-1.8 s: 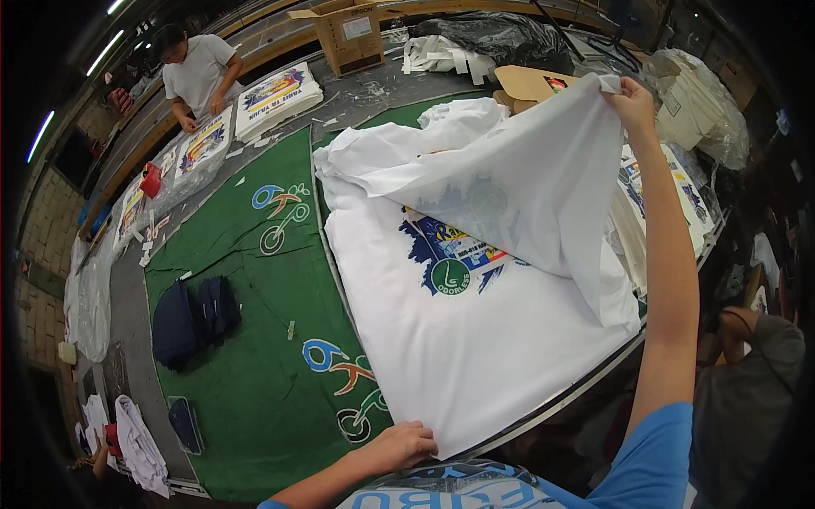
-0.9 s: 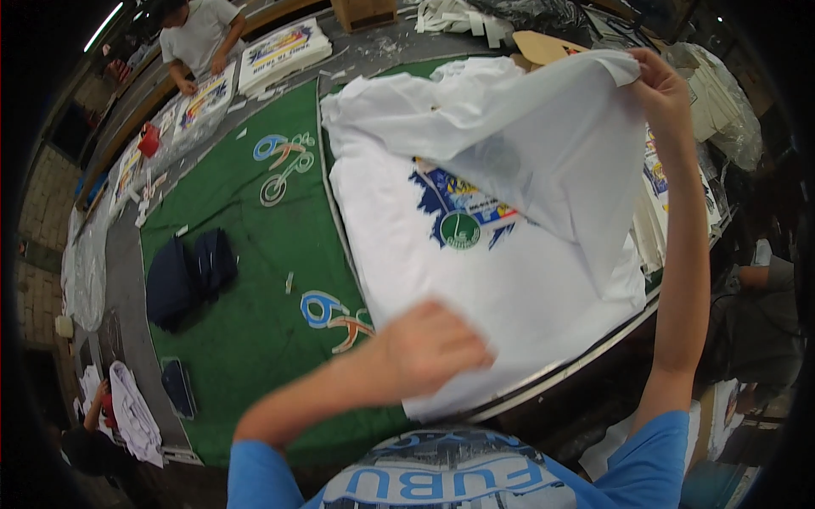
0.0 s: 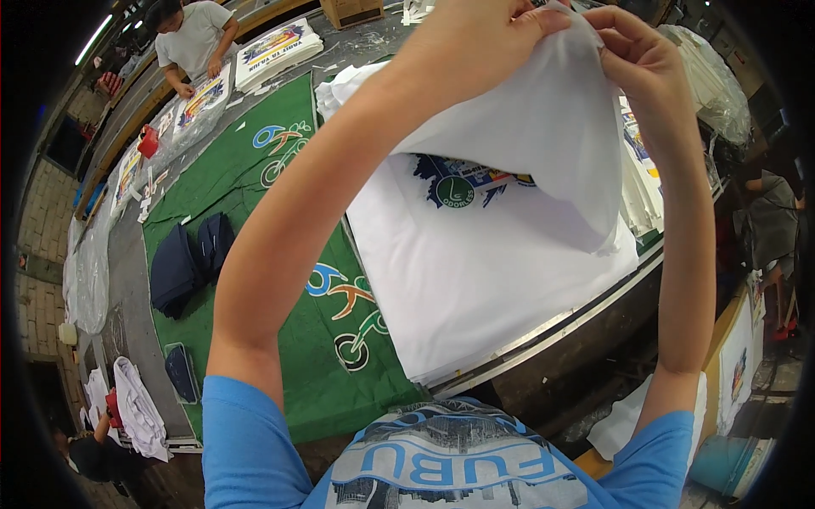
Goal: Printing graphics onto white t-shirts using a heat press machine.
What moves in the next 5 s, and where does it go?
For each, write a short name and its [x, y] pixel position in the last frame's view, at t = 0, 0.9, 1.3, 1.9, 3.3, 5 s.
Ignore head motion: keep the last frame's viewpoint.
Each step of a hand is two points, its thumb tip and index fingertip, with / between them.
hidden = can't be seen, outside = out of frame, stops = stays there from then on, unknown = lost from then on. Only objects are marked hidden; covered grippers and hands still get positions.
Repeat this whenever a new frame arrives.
bunch of white printed t-shirt panels: [528, 127] [476, 112] [461, 120] [468, 122] stops
left hand: [574, 20]/[568, 11] outside outside outside outside outside
right hand: [585, 48]/[572, 32] [564, 93]/[567, 81] [456, 373]/[446, 358] [446, 313]/[441, 307] [433, 379]/[427, 371] [427, 375]/[422, 367]

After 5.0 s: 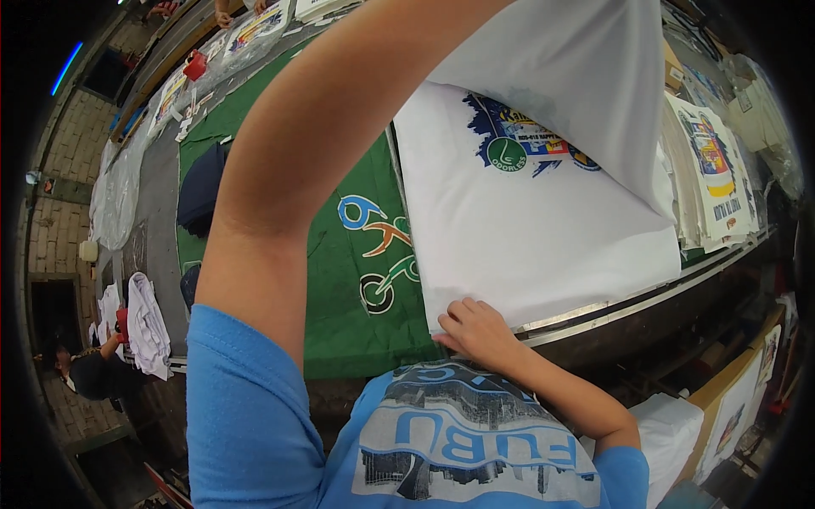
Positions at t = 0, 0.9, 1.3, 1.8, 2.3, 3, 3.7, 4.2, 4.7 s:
bunch of white printed t-shirt panels: [560, 76] [568, 92] [565, 89] [598, 84] [600, 86] [533, 149] [566, 152] [550, 150] [565, 145]
right hand: [452, 334]/[448, 324] [474, 324]/[474, 321] [476, 311]/[484, 301] unknown

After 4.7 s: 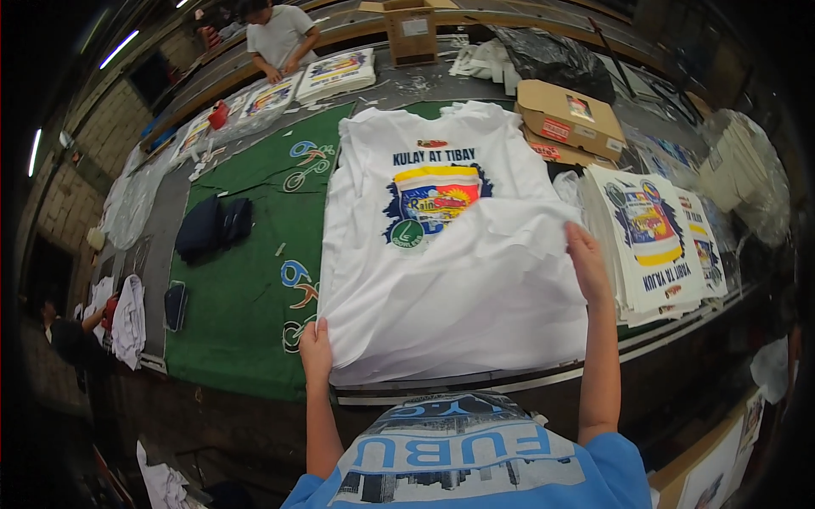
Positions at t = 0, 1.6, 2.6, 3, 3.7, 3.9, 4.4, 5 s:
bunch of white printed t-shirt panels: [446, 229] [443, 236] [447, 79] [435, 75] [447, 22] [435, 28] [427, 143] [454, 179]
left hand: [321, 318]/[322, 331] [333, 331]/[340, 332] [189, 76]/[216, 73] [84, 73]/[111, 56] [172, 32]/[187, 27] [117, 48]/[134, 38] [206, 28]/[215, 30] [228, 222]/[239, 213]
right hand: [569, 228]/[556, 230] [550, 252]/[561, 255] [684, 74]/[667, 61] unknown

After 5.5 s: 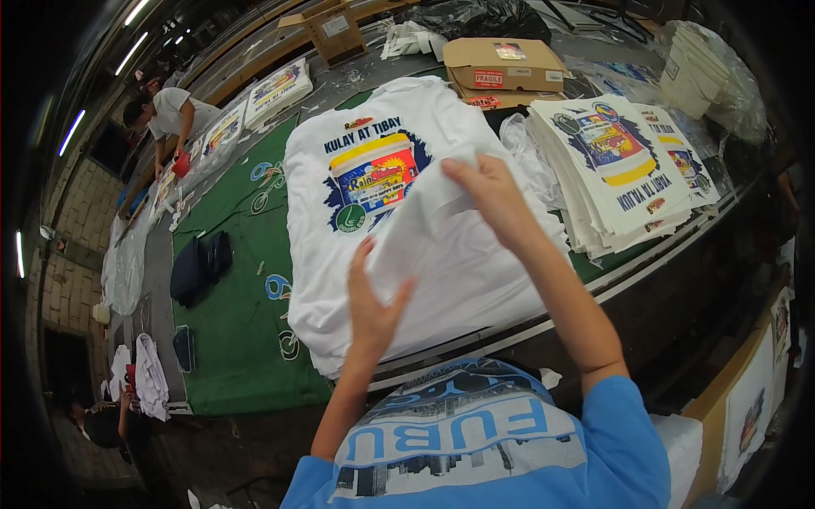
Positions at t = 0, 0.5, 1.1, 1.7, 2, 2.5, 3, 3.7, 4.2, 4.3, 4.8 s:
bunch of white printed t-shirt panels: [395, 204] [423, 206] [422, 208] [421, 210] [411, 209] [414, 209] [422, 205] [419, 211] [412, 212] [413, 205] [407, 209]
left hand: [401, 276]/[368, 243] [399, 179]/[403, 157] [391, 174]/[400, 154] [392, 176]/[401, 159] [383, 163]/[399, 155] [334, 117]/[355, 120] [341, 110]/[363, 114] [344, 108]/[366, 118] [282, 120]/[300, 119] [264, 130]/[285, 129] [293, 228]/[307, 222]
right hand: [447, 161]/[437, 173] [551, 237]/[560, 233] [574, 254]/[580, 253] [565, 230]/[572, 236] [542, 224]/[554, 234] [530, 194]/[516, 191] [546, 223]/[541, 216] [580, 230]/[568, 237] [561, 252]/[576, 248] [565, 233]/[578, 230] [509, 150]/[516, 154]

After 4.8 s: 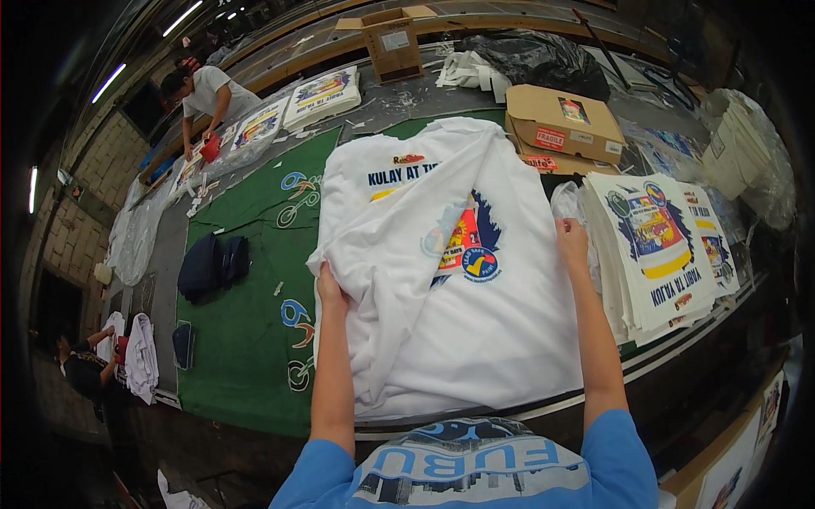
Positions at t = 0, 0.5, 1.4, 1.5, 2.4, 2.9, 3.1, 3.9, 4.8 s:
left hand: [321, 256]/[337, 250] [322, 255]/[336, 250] [351, 371]/[337, 360] [334, 379]/[319, 375] [342, 385]/[335, 389] [314, 264]/[318, 279] [320, 233]/[318, 246] [384, 226]/[373, 206] [340, 379]/[314, 368]
right hand: [557, 218]/[562, 222] [549, 208]/[551, 208] [572, 315]/[576, 312] [578, 308]/[583, 307] [577, 318]/[587, 310] [502, 167]/[508, 152] [481, 139]/[491, 122] [474, 214]/[474, 187] [525, 315]/[535, 285]

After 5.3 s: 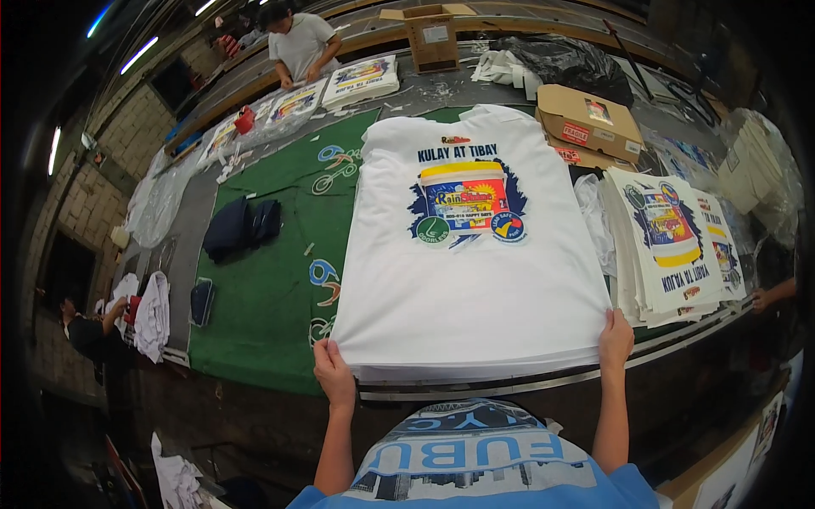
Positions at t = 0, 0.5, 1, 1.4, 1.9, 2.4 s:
left hand: [331, 342]/[331, 344] [387, 284]/[366, 252] [448, 306]/[446, 277] [472, 315]/[468, 278] [547, 333]/[564, 302] [582, 215]/[584, 211]
right hand: [609, 310]/[613, 319] [605, 270]/[627, 247] [565, 300]/[582, 281] [572, 352]/[598, 337] [497, 448]/[515, 440] [488, 459]/[495, 457]

